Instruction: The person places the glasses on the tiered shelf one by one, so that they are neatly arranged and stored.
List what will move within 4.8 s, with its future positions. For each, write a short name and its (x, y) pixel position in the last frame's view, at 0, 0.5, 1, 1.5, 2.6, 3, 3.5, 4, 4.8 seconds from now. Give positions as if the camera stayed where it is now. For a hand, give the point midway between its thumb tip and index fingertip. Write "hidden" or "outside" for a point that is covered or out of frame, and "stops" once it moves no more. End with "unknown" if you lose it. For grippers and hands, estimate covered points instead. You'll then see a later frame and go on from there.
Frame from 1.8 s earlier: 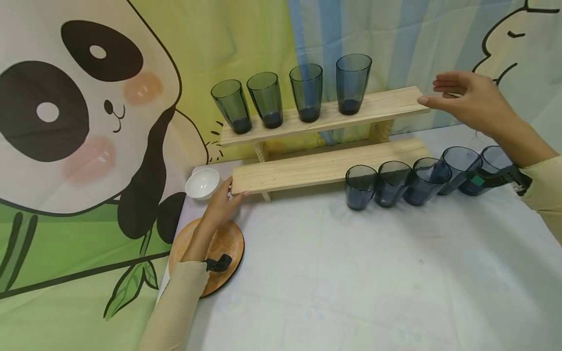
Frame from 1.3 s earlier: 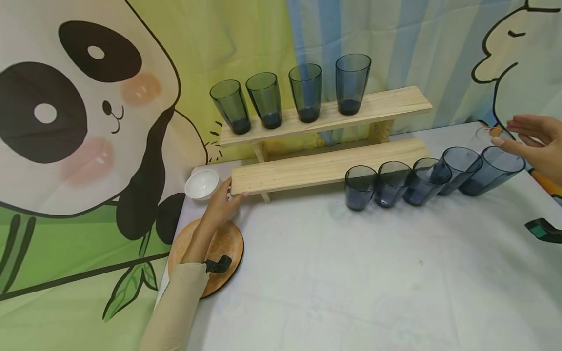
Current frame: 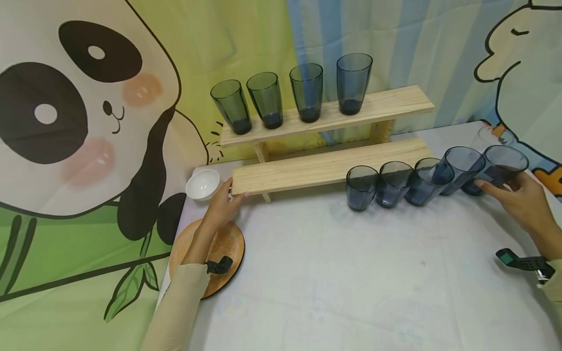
dark blue translucent glass: (493, 171) (496, 170) (521, 146) (515, 103) (414, 75) (401, 74) stops
right hand: (487, 172) (492, 174) (516, 145) (507, 106) (411, 84) (397, 83) (394, 83) (400, 82) (473, 142)

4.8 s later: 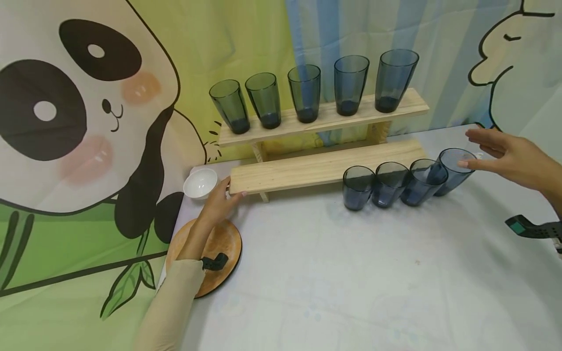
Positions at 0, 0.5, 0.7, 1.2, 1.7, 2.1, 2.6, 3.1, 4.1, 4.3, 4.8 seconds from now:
dark blue translucent glass: (453, 171) (453, 171) (455, 171) (454, 171) (456, 170) (455, 170) (460, 169) (473, 159) (432, 122) (395, 123) (317, 141)
right hand: (466, 144) (456, 171) (451, 175) (447, 175) (449, 174) (447, 174) (456, 172) (474, 160) (427, 125) (392, 126) (317, 145)

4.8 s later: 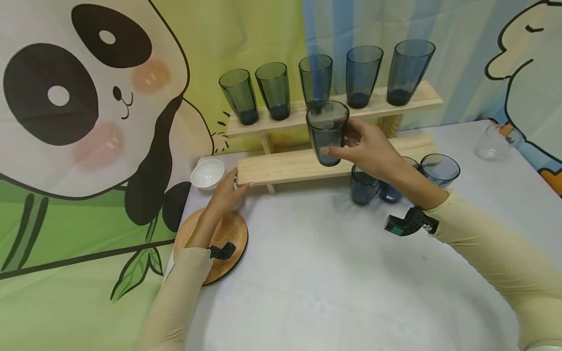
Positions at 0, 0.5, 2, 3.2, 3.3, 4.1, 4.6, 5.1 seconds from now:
dark blue translucent glass: (328, 133) (280, 149) (246, 151) stops
right hand: (327, 138) (278, 150) (247, 151) (375, 146) (395, 142) (437, 169) (431, 181) (433, 181)

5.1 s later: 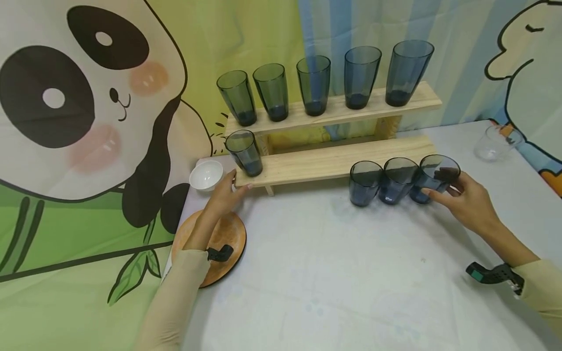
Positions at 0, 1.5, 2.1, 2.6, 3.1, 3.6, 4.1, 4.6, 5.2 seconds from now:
dark blue translucent glass: (434, 178) (404, 126) (328, 134) (288, 147) (278, 148) stops
right hand: (432, 182) (402, 125) (325, 137) (284, 144) (275, 145) (275, 146) (301, 149) (394, 152) (398, 176)

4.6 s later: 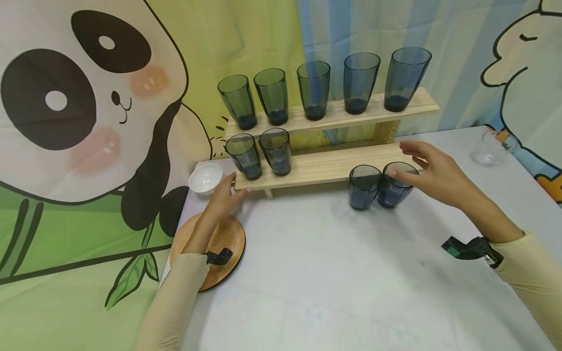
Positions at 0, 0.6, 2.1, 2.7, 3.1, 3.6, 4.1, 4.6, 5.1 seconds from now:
dark blue translucent glass: (396, 184) (398, 184) (331, 144) (319, 148) stops
right hand: (393, 156) (397, 180) (330, 139) (318, 142) (316, 143) (350, 145) (378, 174) (368, 184) (363, 186)

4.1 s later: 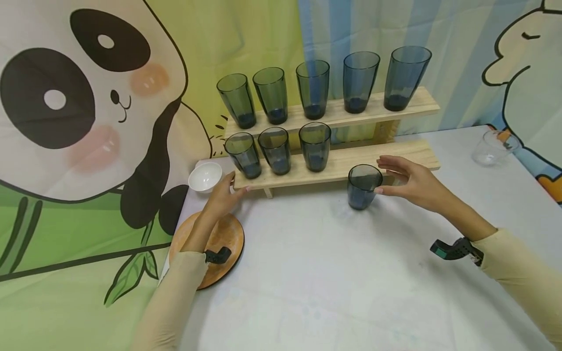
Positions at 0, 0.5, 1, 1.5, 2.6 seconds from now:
dark blue translucent glass: (363, 186) (363, 186) (363, 186) (360, 194) (373, 171)
right hand: (377, 174) (367, 183) (362, 186) (358, 195) (372, 171)

